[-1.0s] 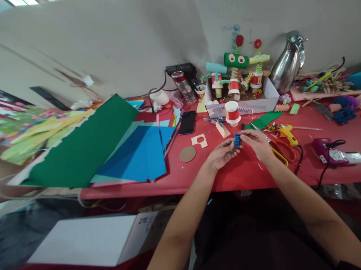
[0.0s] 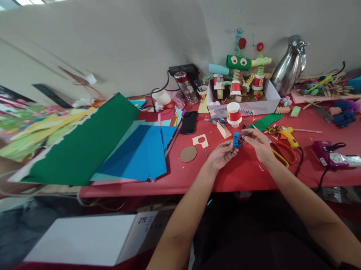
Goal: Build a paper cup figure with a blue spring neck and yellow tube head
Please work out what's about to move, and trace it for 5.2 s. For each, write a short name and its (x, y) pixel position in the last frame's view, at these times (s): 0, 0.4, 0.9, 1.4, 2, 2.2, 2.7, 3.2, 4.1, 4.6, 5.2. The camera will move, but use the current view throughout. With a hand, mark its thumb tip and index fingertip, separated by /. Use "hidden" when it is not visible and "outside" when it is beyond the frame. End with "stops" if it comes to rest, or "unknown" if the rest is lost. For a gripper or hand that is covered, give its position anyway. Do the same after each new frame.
right hand: (242, 137)/(240, 133) (242, 136)/(240, 135) (241, 141)/(240, 143) (240, 142)/(236, 144) (241, 140)/(240, 142) (242, 140)/(240, 141) (241, 140)/(239, 140) (240, 142)/(234, 141) (238, 145)/(231, 141) (236, 148)/(235, 141) (237, 149)/(235, 143)

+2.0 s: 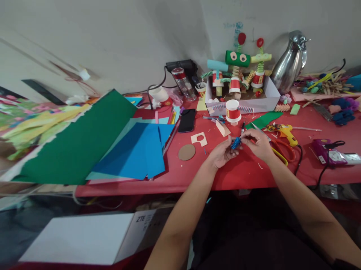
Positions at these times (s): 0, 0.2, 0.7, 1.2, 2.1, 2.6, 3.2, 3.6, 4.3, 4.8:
blue paper spring: (236, 143) (238, 140) (238, 140) (234, 139) (232, 140) (233, 141) (233, 142) (234, 142) (234, 142) (229, 138)
left hand: (235, 136)/(238, 143) (237, 141)/(237, 139) (238, 140)/(238, 140) (234, 137)/(234, 136) (233, 136)/(229, 139) (235, 139)/(229, 141) (235, 139)/(229, 141) (235, 139)/(228, 143) (236, 140)/(229, 143) (231, 137)/(225, 136)
right hand: (241, 138)/(239, 141) (242, 138)/(240, 139) (241, 138)/(238, 138) (239, 141)/(234, 140) (237, 144)/(230, 140) (236, 146)/(234, 140) (236, 147)/(234, 141) (235, 147)/(232, 145) (235, 146)/(231, 146) (285, 137)/(289, 132)

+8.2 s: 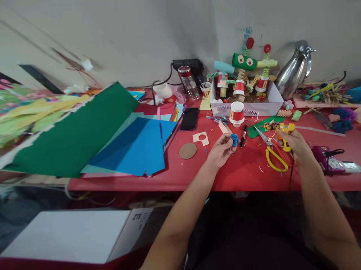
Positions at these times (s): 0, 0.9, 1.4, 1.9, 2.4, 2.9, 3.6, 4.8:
left hand: (235, 139)/(231, 138) (237, 141)/(235, 140) (237, 139)/(234, 139) (238, 140)/(235, 142) (239, 140)/(235, 142) (241, 141)/(236, 143) (240, 140)/(235, 143) (241, 146)/(238, 140)
right hand: (273, 130)/(280, 135) (242, 148)/(239, 141) (240, 148)/(237, 142) (241, 148)/(238, 143) (241, 146)/(239, 145) (241, 146)/(238, 145) (240, 146)/(239, 144) (243, 147)/(241, 140)

